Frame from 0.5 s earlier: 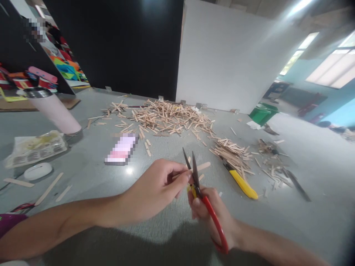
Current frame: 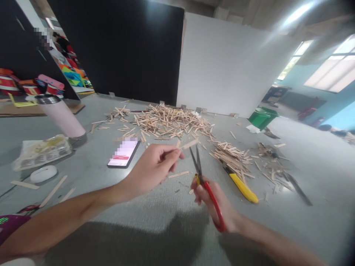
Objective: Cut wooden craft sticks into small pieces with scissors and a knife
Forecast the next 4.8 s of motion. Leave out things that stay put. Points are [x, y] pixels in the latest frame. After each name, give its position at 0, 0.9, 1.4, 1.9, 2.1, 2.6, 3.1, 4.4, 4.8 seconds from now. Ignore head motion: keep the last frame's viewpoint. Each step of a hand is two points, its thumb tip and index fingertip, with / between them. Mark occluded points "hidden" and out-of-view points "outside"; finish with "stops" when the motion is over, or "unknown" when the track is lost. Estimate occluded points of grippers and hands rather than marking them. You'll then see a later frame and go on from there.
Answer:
scissors with red and yellow handles: [203, 185] [217, 179] [223, 176] stops
notched wooden craft stick: [186, 146] [200, 176] [200, 175] [201, 182] [200, 182] [195, 172] [196, 158] [200, 170] [197, 178]
wooden craft stick: [179, 174] [179, 174] [179, 174] [179, 174] [179, 174] [179, 174] [193, 186] [206, 169] [206, 172]
left hand: [182, 151]/[181, 164] [201, 180]/[200, 184] [195, 174]/[194, 158] [192, 185]/[201, 170] [199, 188]/[203, 169] [200, 174]/[201, 172] [188, 157]/[191, 160] [195, 166]/[194, 156] [206, 187]/[202, 195]
right hand: [196, 182]/[196, 195] [216, 178]/[208, 179] [212, 185]/[232, 201] [208, 189]/[226, 203] [206, 190]/[223, 203] [202, 184]/[214, 202] [200, 180]/[201, 188] [207, 176]/[207, 182] [206, 179]/[205, 185]

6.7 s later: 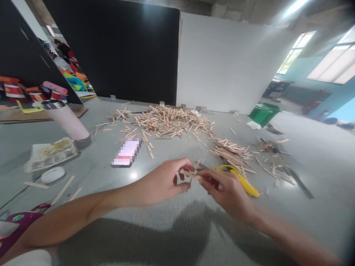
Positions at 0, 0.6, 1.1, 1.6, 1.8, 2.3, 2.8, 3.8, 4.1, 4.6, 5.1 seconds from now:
notched wooden craft stick: [190, 174] [187, 177] [179, 150] [165, 145] [166, 145] [165, 142] [167, 142] [167, 134] hidden hidden hidden
wooden craft stick: [195, 170] [195, 171] [175, 149] hidden hidden hidden hidden hidden hidden hidden hidden
left hand: [192, 185]/[195, 175] [191, 190]/[192, 178] [175, 154]/[177, 150] [165, 145]/[165, 140] [165, 150]/[164, 145] [166, 152]/[166, 147] [167, 152]/[167, 146] [163, 151]/[167, 144] [166, 150]/[169, 142] [185, 169]/[188, 161] [180, 185]/[190, 173]
right hand: [199, 180]/[196, 179] [200, 182]/[195, 180] [190, 191]/[186, 184] [188, 195]/[183, 193] [188, 194]/[183, 194] [188, 195]/[183, 194] [188, 194]/[183, 194] [188, 194]/[183, 194] [188, 195]/[182, 196] [225, 145]/[224, 144] unknown

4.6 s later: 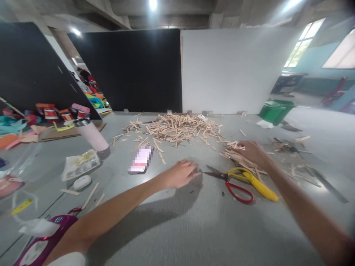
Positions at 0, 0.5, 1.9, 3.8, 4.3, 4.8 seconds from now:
wooden craft stick: [196, 174] [195, 174] [192, 177] [159, 157] stops
wooden craft stick: hidden hidden [190, 159] [192, 171] stops
left hand: [195, 173]/[198, 166] [192, 189]/[201, 178] [192, 168]/[189, 172] [195, 181]/[193, 174] stops

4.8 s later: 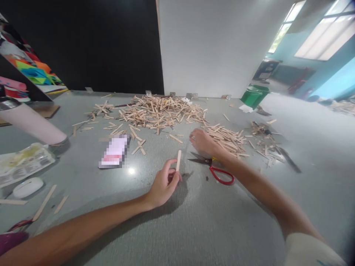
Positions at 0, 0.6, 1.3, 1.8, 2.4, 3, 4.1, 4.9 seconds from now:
wooden craft stick: [179, 161] [178, 162] [178, 161] [177, 162] [180, 164] [181, 164] [188, 178] [179, 180]
thin wooden craft stick: [176, 138] [188, 139] [175, 150] [177, 128] [186, 129] stops
black pencil: hidden hidden hidden hidden hidden hidden [230, 134] [202, 175]
left hand: [180, 171]/[180, 164] [179, 172]/[180, 165] [179, 171]/[180, 165] [178, 172]/[179, 166] [178, 172]/[182, 168] [178, 172]/[181, 171] [182, 189]/[186, 181] [181, 204]/[186, 189]
right hand: [189, 143]/[190, 138] [188, 139]/[190, 138] [182, 148]/[183, 150] [176, 132]/[177, 128] unknown

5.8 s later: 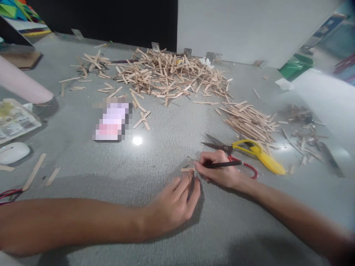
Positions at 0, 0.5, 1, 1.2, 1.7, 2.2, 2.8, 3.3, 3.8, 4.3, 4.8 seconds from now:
wooden craft stick: [189, 169] [189, 170] [189, 169] [189, 170] [189, 170] [189, 170] [190, 168] [194, 158] [194, 163] [196, 165] [196, 167]
black pencil: [221, 165] [220, 165] [221, 163] [221, 163] [221, 163] [220, 163] [227, 159] [232, 154] [232, 152] [230, 153] [224, 161]
left hand: [190, 193]/[197, 180] [188, 193]/[196, 181] [190, 194]/[194, 180] [189, 193]/[194, 180] [188, 194]/[194, 181] [189, 194]/[194, 181] [192, 193]/[197, 176] [195, 180]/[197, 163] [178, 149]/[184, 136] [194, 174]/[197, 154] [200, 181]/[197, 155]
right hand: [192, 163]/[207, 172] [191, 164]/[207, 172] [193, 163]/[207, 172] [194, 163]/[208, 172] [194, 162]/[208, 172] [194, 163]/[208, 172] [196, 159]/[209, 169] [204, 146]/[211, 156] [207, 142]/[213, 152] [203, 148]/[210, 161] [196, 158]/[207, 168]

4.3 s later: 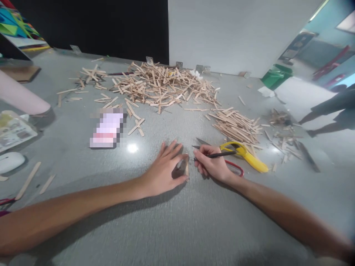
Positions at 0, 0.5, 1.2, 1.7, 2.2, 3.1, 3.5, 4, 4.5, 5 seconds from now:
black pencil: [216, 154] [212, 162] stops
left hand: [187, 176]/[189, 157] [191, 182]/[189, 158] [193, 185]/[188, 159] stops
right hand: [192, 150]/[200, 162] [186, 160]/[198, 169] stops

